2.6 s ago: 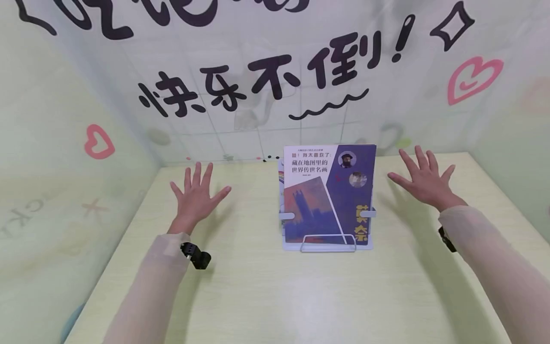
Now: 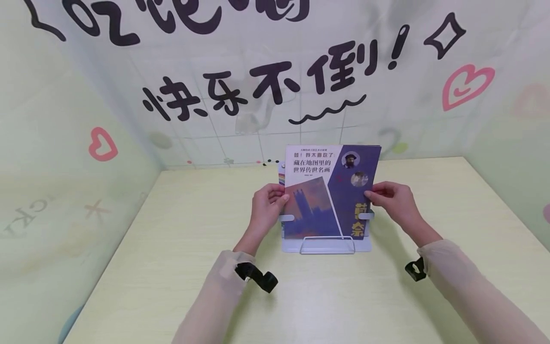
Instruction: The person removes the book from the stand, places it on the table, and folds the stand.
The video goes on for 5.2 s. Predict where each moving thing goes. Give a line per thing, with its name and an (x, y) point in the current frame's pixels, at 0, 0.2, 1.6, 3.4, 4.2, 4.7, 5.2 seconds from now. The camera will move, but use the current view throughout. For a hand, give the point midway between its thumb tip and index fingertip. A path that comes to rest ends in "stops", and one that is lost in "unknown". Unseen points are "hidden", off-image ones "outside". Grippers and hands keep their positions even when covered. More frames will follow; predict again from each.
purple and white art book: (330, 193) (331, 188) (383, 154) (450, 256) (449, 261) (451, 264) (437, 262)
left hand: (280, 192) (280, 187) (322, 157) (391, 247) (389, 253) stops
right hand: (360, 191) (362, 186) (422, 155) (474, 242) (470, 251) (475, 252) (461, 231)

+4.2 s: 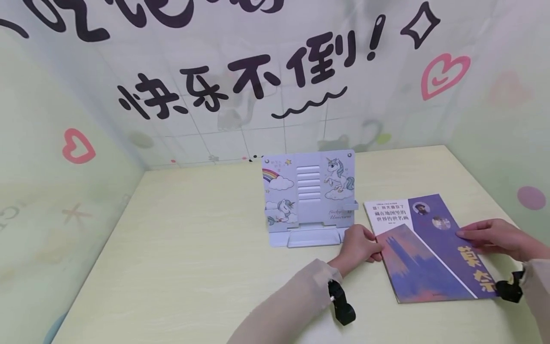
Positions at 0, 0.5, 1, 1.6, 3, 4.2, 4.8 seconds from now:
purple and white art book: (426, 248) (428, 253) (406, 248) stops
folding unicorn book stand: (308, 198) (308, 198) (308, 198) (308, 198) (303, 195) (298, 196) (296, 198)
left hand: (372, 243) (371, 245) (367, 244) (318, 213) (261, 189) (260, 204) (264, 210)
right hand: (449, 237) (453, 237) (440, 218) (369, 192) (343, 183) (328, 169) (322, 166)

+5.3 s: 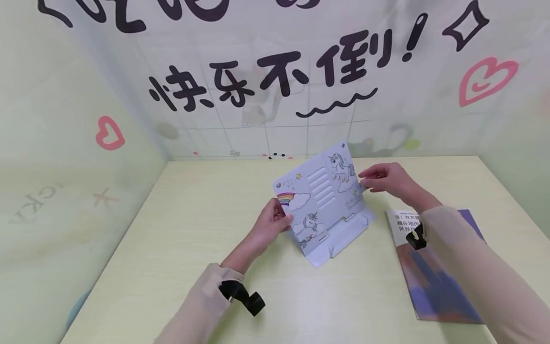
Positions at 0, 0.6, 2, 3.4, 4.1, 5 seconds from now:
left hand: (284, 210) (284, 211) (296, 221) (314, 229) (295, 219) (298, 172)
right hand: (353, 181) (345, 224) (344, 215) (339, 204) (337, 215) (308, 222)

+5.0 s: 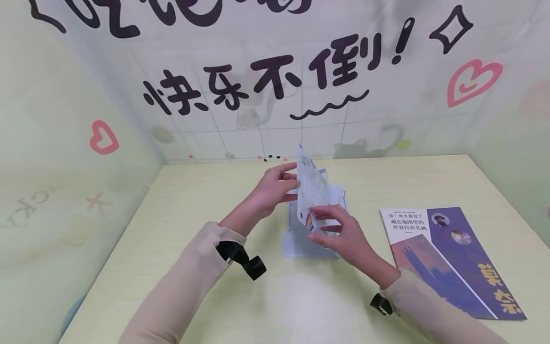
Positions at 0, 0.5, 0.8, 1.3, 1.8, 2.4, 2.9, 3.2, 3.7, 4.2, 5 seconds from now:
folding unicorn book stand: (314, 203) (325, 209) (331, 210) (332, 210) (331, 210) (331, 211) (331, 210) (331, 210) (330, 211) (326, 210) (314, 205)
left hand: (292, 173) (317, 166) (330, 164) (310, 180) (294, 215) (302, 220) (305, 225) (304, 225) (307, 205) (317, 171) (287, 179)
right hand: (302, 222) (321, 218) (331, 217) (332, 218) unknown

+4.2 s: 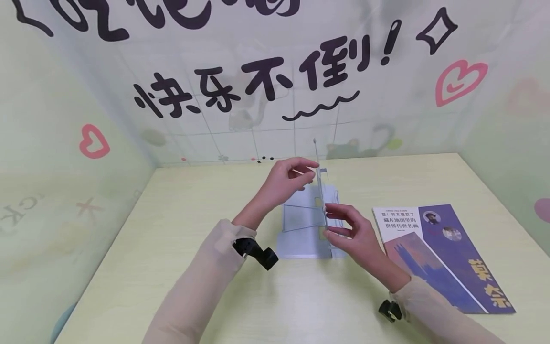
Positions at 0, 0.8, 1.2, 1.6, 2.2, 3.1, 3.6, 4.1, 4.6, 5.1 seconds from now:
folding unicorn book stand: (318, 210) (306, 206) (300, 205) (296, 211) (299, 219) stops
left hand: (309, 171) (279, 180) (261, 191) (250, 205) (249, 220) stops
right hand: (317, 218) (294, 225) (278, 231) (268, 241) (265, 248) (302, 225) (337, 229) (336, 232) (331, 233) (326, 236)

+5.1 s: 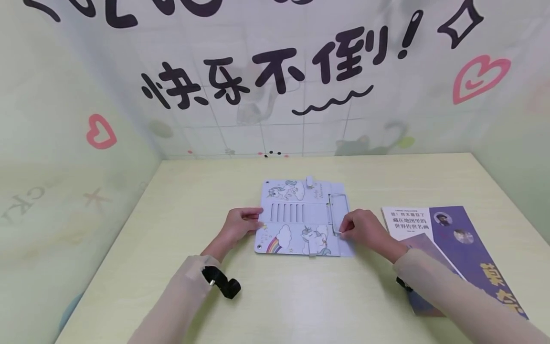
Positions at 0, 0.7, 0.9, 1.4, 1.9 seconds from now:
left hand: (255, 217) (256, 207) (266, 191) (296, 178) unknown
right hand: (334, 234) (332, 233) (324, 239) (309, 254) unknown

